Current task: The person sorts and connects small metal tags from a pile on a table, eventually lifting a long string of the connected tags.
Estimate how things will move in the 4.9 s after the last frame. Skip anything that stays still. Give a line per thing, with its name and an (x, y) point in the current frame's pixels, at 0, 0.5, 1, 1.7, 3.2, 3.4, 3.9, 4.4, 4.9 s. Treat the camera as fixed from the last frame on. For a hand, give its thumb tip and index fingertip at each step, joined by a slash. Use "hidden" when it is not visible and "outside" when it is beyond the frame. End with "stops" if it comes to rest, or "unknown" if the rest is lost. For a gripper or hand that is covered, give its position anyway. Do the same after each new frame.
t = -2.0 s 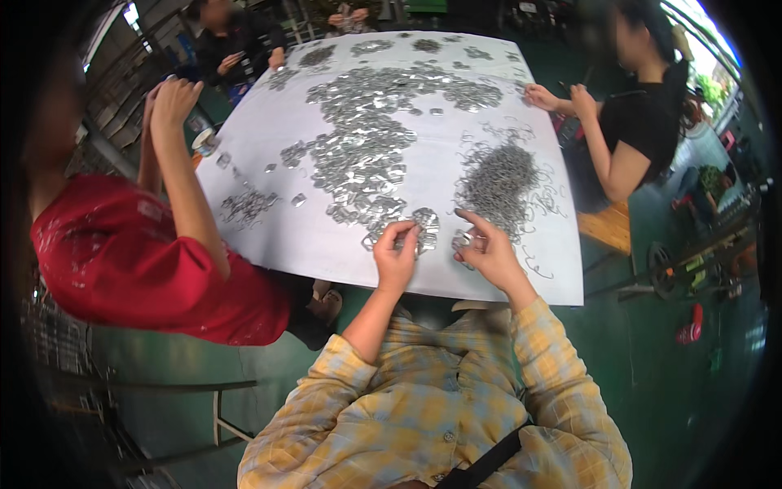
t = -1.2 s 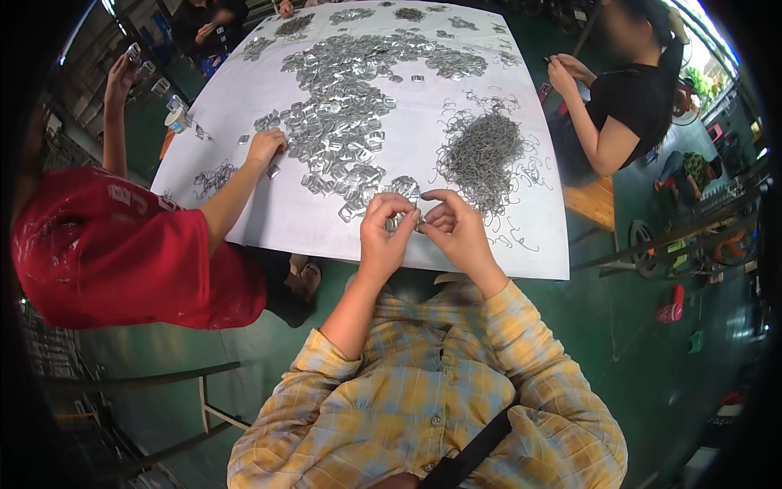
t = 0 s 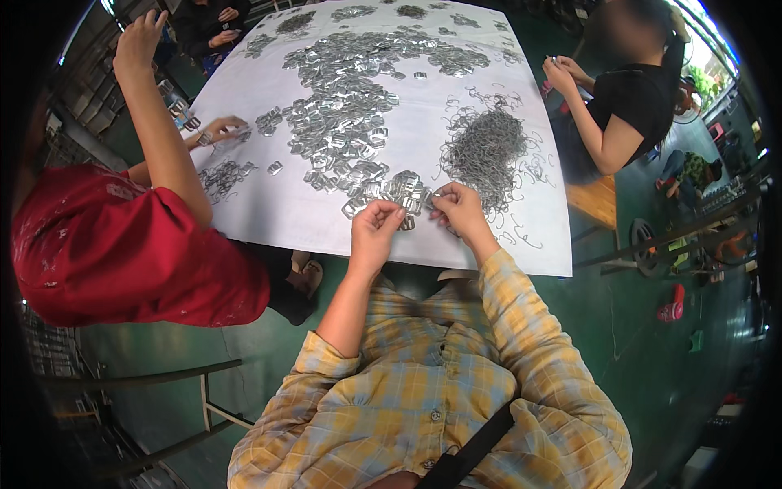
chain of linked metal tags: (406, 219) (432, 230) (448, 231) (491, 207) (399, 211) (385, 224) (427, 237) (448, 252) (457, 277)
silver metal tag: (431, 202) (439, 209) (450, 225) (490, 203) hidden hidden hidden hidden hidden
silver metal tag: hidden hidden hidden hidden hidden (409, 205) (433, 202) (448, 224) (456, 274)
left hand: (402, 211)/(401, 209) (430, 226)/(429, 224) (432, 235)/(434, 230) (433, 179)/(430, 177) (391, 208)/(390, 205) (373, 213)/(372, 210) (419, 226)/(418, 223) (441, 252)/(442, 246) (426, 197)/(423, 186)
right hand: (431, 199)/(433, 197) (446, 204)/(441, 199) (452, 220)/(443, 208) (490, 214)/(489, 198) (442, 210)/(445, 196) (407, 217)/(410, 199) (439, 203)/(436, 203) (459, 229)/(460, 224) (475, 279)/(474, 273)

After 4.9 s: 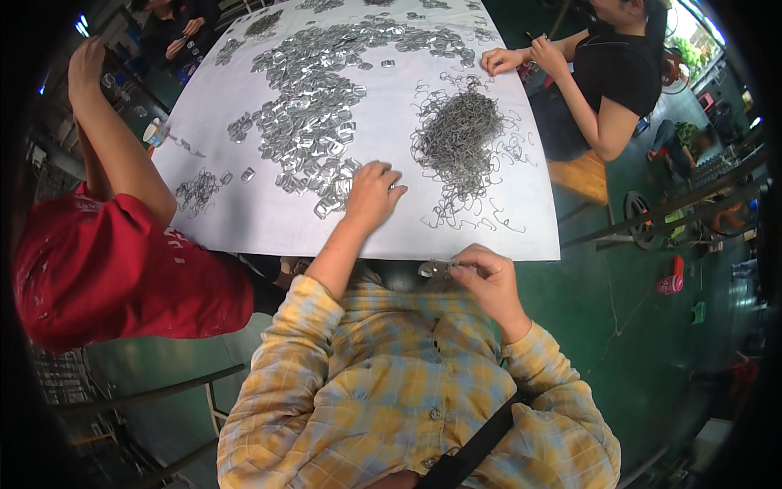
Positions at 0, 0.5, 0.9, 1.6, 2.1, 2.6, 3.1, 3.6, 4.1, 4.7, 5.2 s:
chain of linked metal tags: (434, 270) (422, 278) (434, 265) (420, 269) (412, 276) (416, 266) (417, 267) (413, 270) (406, 268) (407, 287) (406, 289)
silver metal tag: hidden hidden hidden hidden (390, 202) (412, 222) (412, 245) (411, 261) (405, 266) (408, 284) (406, 286)
small wire hook: hidden hidden (419, 235) (416, 267) hidden hidden hidden hidden hidden hidden hidden
left hand: (402, 188)/(398, 176) (420, 166)/(419, 160) (417, 237)/(415, 233) (412, 274)/(412, 268) (403, 278)/(401, 274) (410, 266)/(407, 260) (410, 266)/(406, 263) (405, 279)/(403, 275) (374, 251)/(381, 236) (432, 179)/(436, 175) (430, 176)/(431, 172)
right hand: (453, 272)/(451, 266) (440, 284)/(439, 275) (438, 273)/(439, 266) (427, 278)/(427, 268) (384, 216)/(384, 202) (416, 222)/(416, 210) (423, 248)/(421, 236) (420, 264)/(420, 255) (416, 272)/(417, 263) (418, 289)/(419, 277) (417, 293)/(418, 281)

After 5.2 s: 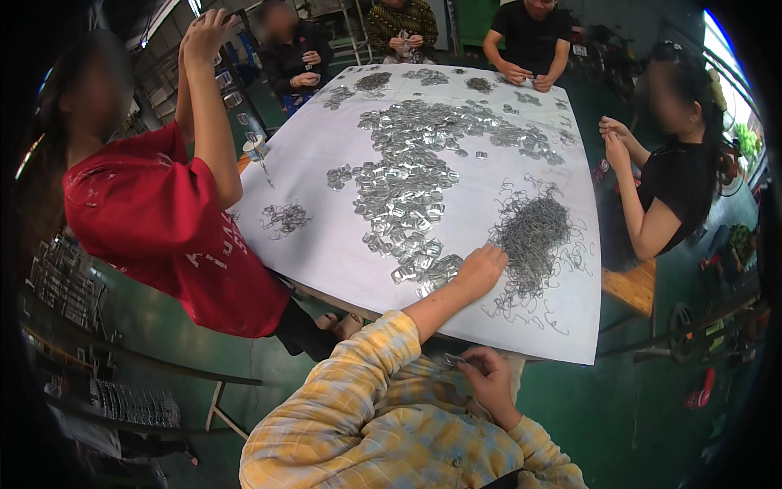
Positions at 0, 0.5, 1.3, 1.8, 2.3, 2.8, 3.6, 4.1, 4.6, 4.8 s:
chain of linked metal tags: (451, 362) (462, 356) (472, 347) (458, 349) (456, 352) (463, 351) (464, 363) (457, 363) (454, 359) (452, 357)
silver metal tag: hidden hidden hidden (459, 276) (472, 316) (468, 346) (465, 362) (458, 362) hidden hidden
small wire hook: hidden (486, 289) (471, 339) hidden hidden hidden hidden hidden hidden hidden
left hand: (497, 268)/(499, 265) (485, 278)/(484, 277) (464, 342)/(466, 339) (450, 346)/(451, 345) (450, 347)/(451, 342) (454, 360)/(456, 352) (477, 299)/(476, 297) (507, 305)/(504, 302) (506, 299)/(504, 298) (495, 297)/(493, 295)
right hand: (460, 367)/(463, 358) (470, 362)/(474, 354) (472, 355)/(477, 349) (458, 286)/(468, 274) (471, 327)/(469, 305) (470, 355)/(470, 341) (468, 368)/(464, 355) (462, 370)/(458, 356) (449, 368)/(447, 353) (449, 369)/(447, 355)

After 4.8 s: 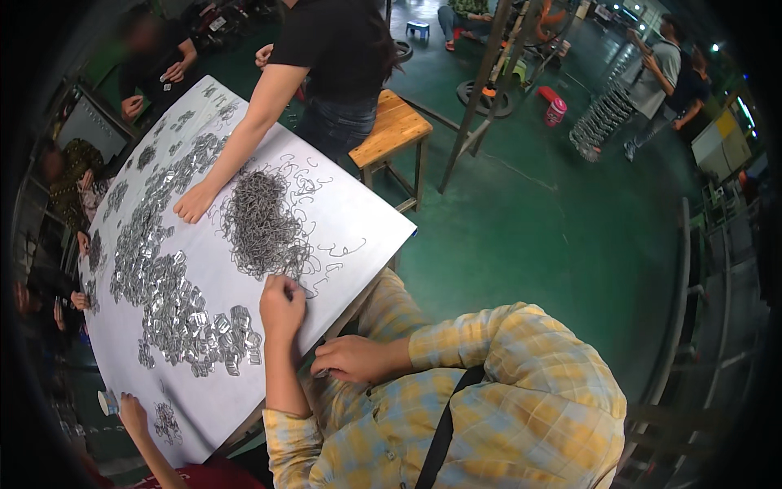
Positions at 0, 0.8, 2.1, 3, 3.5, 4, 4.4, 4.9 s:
small wire hook: (297, 289) (288, 326) (310, 357) hidden hidden hidden hidden hidden
left hand: (293, 292)/(291, 292) (279, 324)/(279, 326) (312, 366)/(305, 363) (310, 372)/(304, 370) stops
right hand: (335, 375)/(318, 372) (330, 372)/(312, 363) (326, 362)/(313, 349) (320, 348)/(311, 336) (323, 350)/(314, 343) (323, 349)/(314, 341) (317, 344)/(308, 335) (280, 330)/(267, 314)

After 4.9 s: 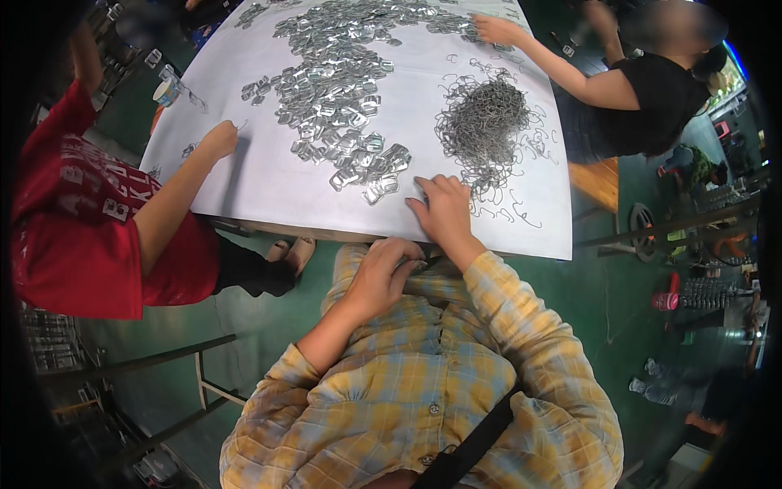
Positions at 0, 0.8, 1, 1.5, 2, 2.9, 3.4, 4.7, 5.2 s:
chain of linked metal tags: (423, 262) (414, 245) (416, 243) (429, 249) (430, 252) (428, 248) (421, 257) (420, 252) (430, 253)
silver metal tag: hidden (417, 215) (413, 231) (429, 245) (431, 248) hidden hidden hidden hidden
silver metal tag: hidden (369, 194) (369, 194) (369, 194) (369, 194) (369, 194) (369, 194) (427, 242) (437, 250)
left hand: (409, 262)/(410, 258) (406, 242)/(407, 238) (407, 246)/(408, 241) (430, 188)/(434, 183) (455, 168)/(457, 166) (420, 244)/(422, 237) (405, 257)/(409, 253) (407, 243)/(409, 240) (419, 166)/(419, 152)
right hand: (411, 202)/(417, 181) (429, 218)/(428, 212) (426, 240)/(424, 232) (441, 254)/(443, 247) (443, 260)/(444, 253) (436, 255)/(438, 247) (387, 212)/(379, 195) (432, 251)/(437, 245) (436, 262)/(441, 258)

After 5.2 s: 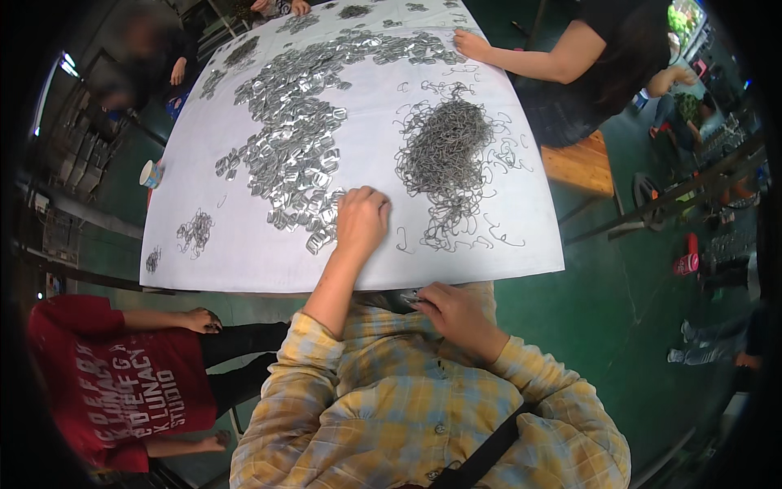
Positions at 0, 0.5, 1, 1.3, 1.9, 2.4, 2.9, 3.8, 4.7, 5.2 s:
chain of linked metal tags: (409, 300) (409, 304) (396, 307) (395, 308) (392, 316) (399, 318) (402, 316) (402, 320) (402, 312) (407, 308)
silver metal tag: (413, 297) (410, 304) (397, 307) (397, 308) (393, 316) (399, 318) (401, 318) (402, 321) (399, 312) (405, 307)
left hand: (388, 210)/(385, 196) (444, 191)/(451, 173) (411, 202)/(426, 192) (432, 210)/(441, 194) (422, 214)/(428, 200) (382, 208)/(386, 196) (402, 213)/(401, 210) (405, 214)/(405, 215) (409, 203)/(408, 203) (399, 207)/(400, 208)
right hand: (416, 307)/(421, 301) (414, 313)/(418, 305) (404, 316)/(409, 310) (402, 316)/(407, 309) (399, 323)/(404, 317) (404, 332)/(407, 325) (407, 328)/(410, 321) (407, 330)/(409, 322) (409, 321)/(412, 312) (413, 314)/(413, 306)

